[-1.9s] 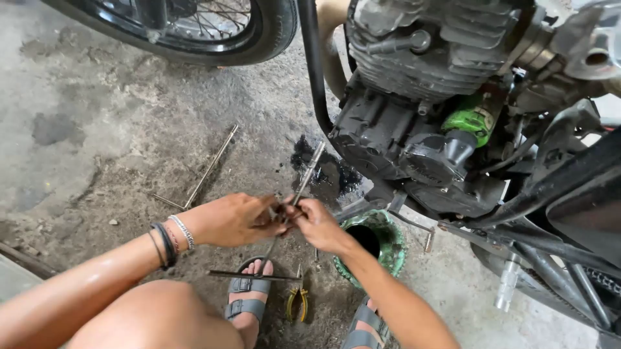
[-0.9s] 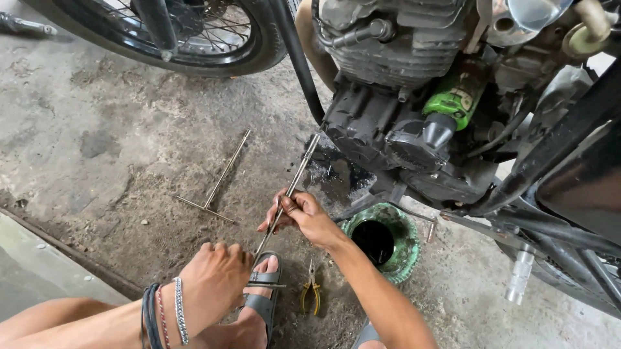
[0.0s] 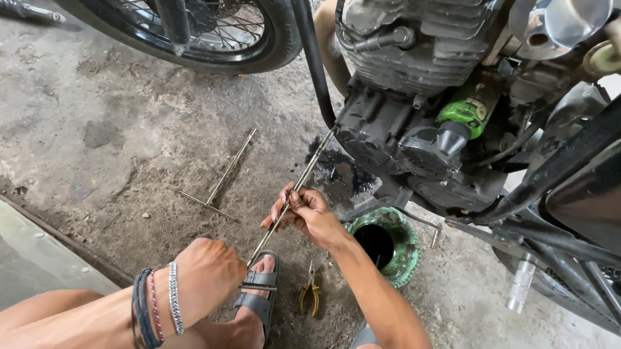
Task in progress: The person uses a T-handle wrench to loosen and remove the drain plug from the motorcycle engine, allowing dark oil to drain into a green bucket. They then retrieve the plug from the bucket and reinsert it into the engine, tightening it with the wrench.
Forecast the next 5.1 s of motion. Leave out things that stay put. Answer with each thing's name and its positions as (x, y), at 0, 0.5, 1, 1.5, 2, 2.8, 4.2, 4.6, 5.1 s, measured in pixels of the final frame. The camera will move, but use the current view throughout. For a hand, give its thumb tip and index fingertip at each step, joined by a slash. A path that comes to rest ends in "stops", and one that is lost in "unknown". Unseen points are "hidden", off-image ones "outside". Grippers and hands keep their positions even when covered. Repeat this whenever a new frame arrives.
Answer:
left hand: (234, 278)/(221, 282) (232, 277)/(224, 282) (269, 287)/(238, 274) (258, 275)/(254, 266) (273, 244)/(259, 246) (270, 265)/(248, 246) (273, 261)/(264, 267) (262, 251)/(249, 260) (266, 237)/(259, 254)
right hand: (286, 195)/(283, 205) (288, 195)/(284, 205) (285, 194)/(282, 202) (291, 197)/(287, 194) (284, 188)/(284, 188) (285, 200)/(287, 188) (297, 203)/(298, 193) (286, 199)/(288, 185) (280, 197)/(288, 191)

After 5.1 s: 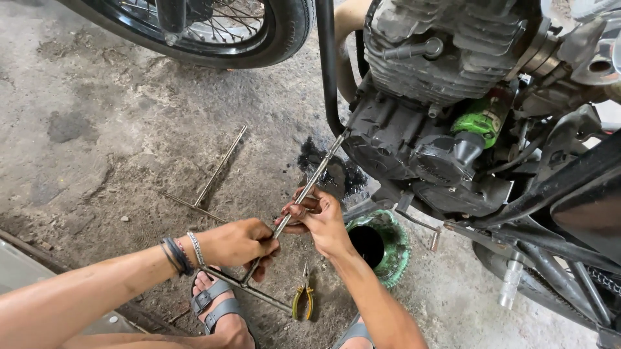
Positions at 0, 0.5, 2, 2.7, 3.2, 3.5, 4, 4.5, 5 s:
long steel T-handle socket wrench: (292, 210) (291, 214) (305, 225) (302, 220) (301, 222) (297, 220) (311, 221) (287, 216) (295, 222)
left hand: (276, 245)/(269, 263) (272, 265)/(257, 268) (273, 282)/(273, 291) (277, 303)/(287, 255) (270, 319)/(229, 287) (291, 323)/(299, 307) (283, 328)/(249, 336) (215, 279)/(220, 244) (293, 347)/(289, 285)
right hand: (290, 204)/(296, 197) (293, 209)/(295, 195) (307, 205)/(304, 202) (304, 202)/(302, 202) (306, 204)/(305, 195) (300, 204)/(302, 192) (308, 202)/(307, 198) (295, 197)/(295, 189) (308, 191)/(307, 187)

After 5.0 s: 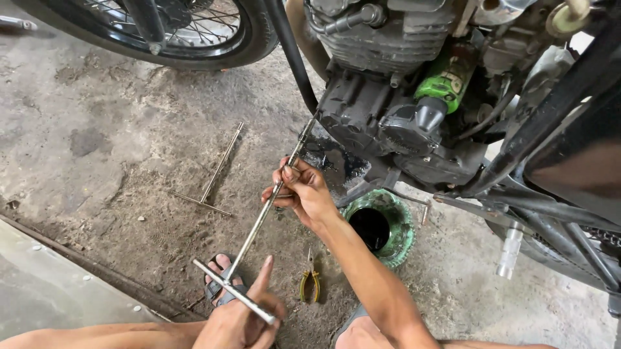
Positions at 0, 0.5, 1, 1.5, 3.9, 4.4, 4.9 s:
left hand: (274, 319)/(267, 261) (233, 269)/(204, 240) (226, 244)/(239, 230) (250, 313)/(255, 267) (236, 299)/(267, 320) (237, 268)/(222, 240) (273, 313)/(278, 307)
right hand: (281, 172)/(279, 168) (279, 166)/(274, 164) (282, 169)/(280, 166) (282, 159)/(280, 158) (294, 156)/(288, 154) stops

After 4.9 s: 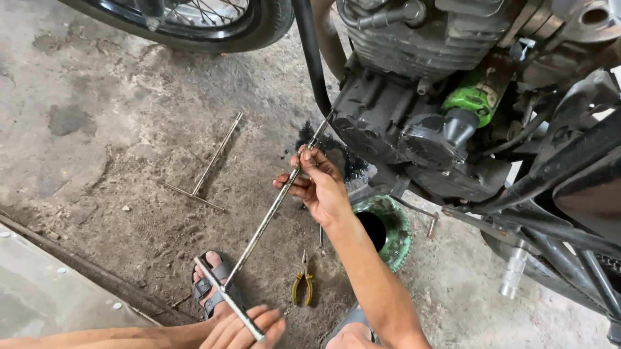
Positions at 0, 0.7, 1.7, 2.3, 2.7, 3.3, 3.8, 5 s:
left hand: (269, 323)/(275, 317) (205, 282)/(221, 262) (212, 285)/(201, 272) (242, 275)/(231, 241) (226, 286)/(242, 269) (191, 257)/(253, 256) (226, 267)/(198, 250) (226, 307)/(227, 286)
right hand: (303, 156)/(299, 156) (304, 154)/(300, 157) (303, 153)/(302, 158) (300, 158)/(288, 156) (287, 170)/(285, 165) (288, 163)/(285, 167) (292, 164)/(289, 166) (296, 157)/(290, 163)

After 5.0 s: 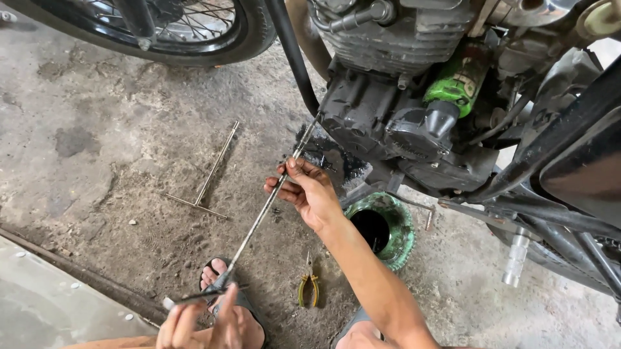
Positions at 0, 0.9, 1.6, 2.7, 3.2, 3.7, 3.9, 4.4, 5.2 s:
long steel T-handle socket wrench: (268, 206) (270, 208) (269, 205) (270, 212) (270, 206) (277, 207) (271, 218) stops
left hand: (226, 317)/(227, 296) (228, 300)/(227, 282) (233, 294)/(220, 270) (231, 288)/(219, 274) (264, 320)/(264, 297) (242, 288)/(260, 296) (227, 319)/(240, 303) (226, 332)/(211, 335) (230, 304)/(234, 280)
right hand: (287, 165)/(281, 171) (290, 161)/(287, 167) (291, 160)/(287, 166) (295, 155)/(290, 159) (294, 156)/(289, 162) (295, 155)/(290, 162) (297, 151)/(292, 159) (304, 152)/(298, 162) (298, 153)/(293, 159)

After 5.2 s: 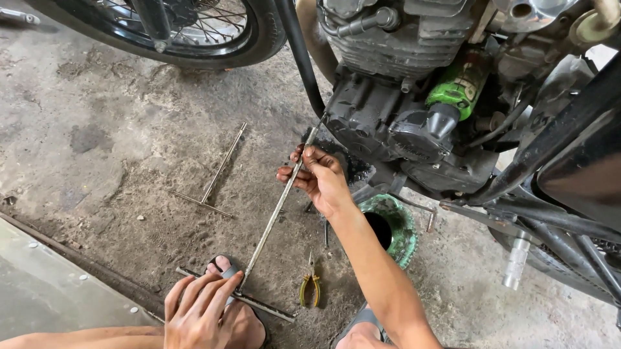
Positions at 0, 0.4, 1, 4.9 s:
long steel T-handle socket wrench: (277, 211) (271, 211) (260, 208) (267, 209)
left hand: (234, 295)/(238, 272) (226, 289)/(227, 273) (209, 285)/(205, 275) (222, 317)/(217, 291)
right hand: (304, 152)/(299, 157) (303, 151)/(300, 155) (279, 179)/(272, 173) (277, 181)/(276, 181)

